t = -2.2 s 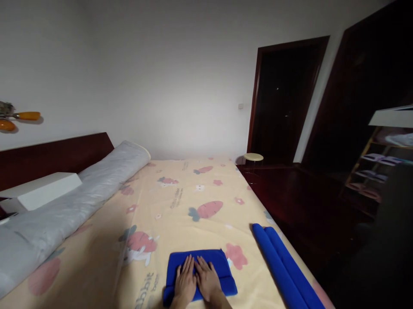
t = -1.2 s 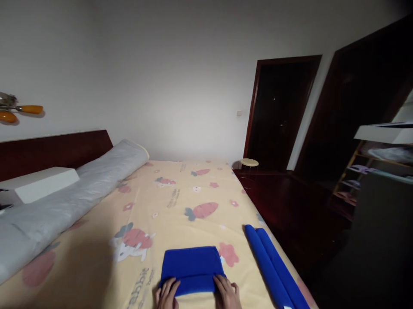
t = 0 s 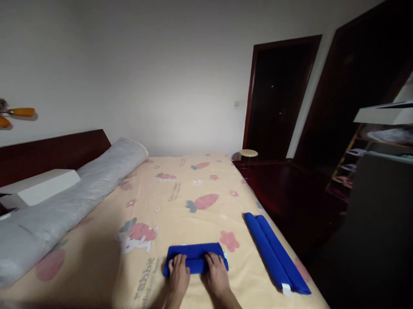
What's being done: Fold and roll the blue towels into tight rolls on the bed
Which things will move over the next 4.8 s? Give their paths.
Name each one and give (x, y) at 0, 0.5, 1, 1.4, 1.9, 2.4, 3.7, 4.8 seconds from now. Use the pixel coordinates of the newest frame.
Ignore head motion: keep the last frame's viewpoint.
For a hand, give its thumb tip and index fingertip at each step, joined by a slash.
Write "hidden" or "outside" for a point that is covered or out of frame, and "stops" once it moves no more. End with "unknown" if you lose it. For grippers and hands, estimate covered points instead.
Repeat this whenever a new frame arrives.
left hand: (183, 269)/(186, 257) (181, 265)/(183, 253) (185, 269)/(184, 253) (177, 277)/(181, 259) (177, 265)/(181, 255) (177, 274)/(180, 264) (178, 260)/(182, 251) (176, 268)/(182, 250)
right hand: (208, 271)/(204, 256) (209, 265)/(208, 251) (213, 267)/(212, 251) (216, 274)/(210, 259) (212, 263)/(210, 253) (214, 270)/(210, 265) (211, 262)/(202, 250) (214, 259)/(206, 248)

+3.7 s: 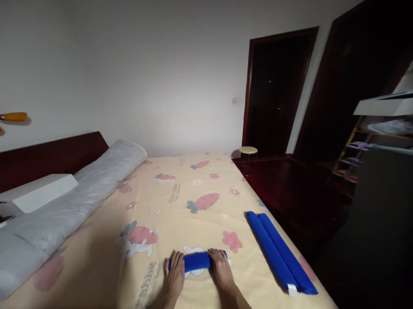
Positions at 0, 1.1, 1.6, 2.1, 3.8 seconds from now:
blue towel: (197, 261) (199, 260) (200, 275) (211, 279) (275, 239)
right hand: (214, 266)/(205, 253) (217, 263)/(208, 252) (197, 272)/(188, 251) (207, 276)/(200, 253) (290, 265)/(293, 256)

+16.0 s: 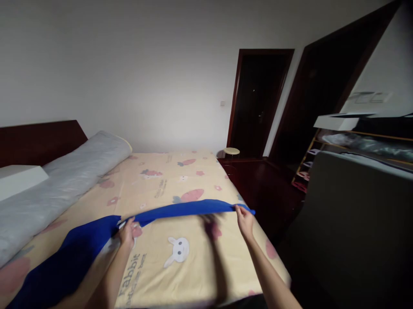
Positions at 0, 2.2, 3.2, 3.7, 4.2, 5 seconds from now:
blue towel: (187, 209) (191, 256) stops
right hand: (235, 206)/(232, 209) (237, 261)/(236, 254) (186, 259)/(186, 245) (230, 246)/(235, 237) (200, 243)/(200, 232) (236, 222)/(236, 224)

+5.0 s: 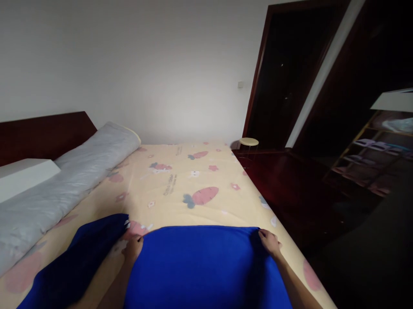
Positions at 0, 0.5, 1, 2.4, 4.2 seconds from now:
blue towel: (203, 268) (205, 269) (204, 268) (202, 259) (203, 267)
left hand: (141, 237)/(143, 240) (154, 239)/(149, 244) (141, 227)/(142, 221) (190, 238)/(190, 226) (134, 274)/(123, 267)
right hand: (260, 230)/(258, 231) (260, 235)/(257, 232) (259, 234)/(258, 228) (209, 237)/(210, 226) (270, 288)/(278, 269)

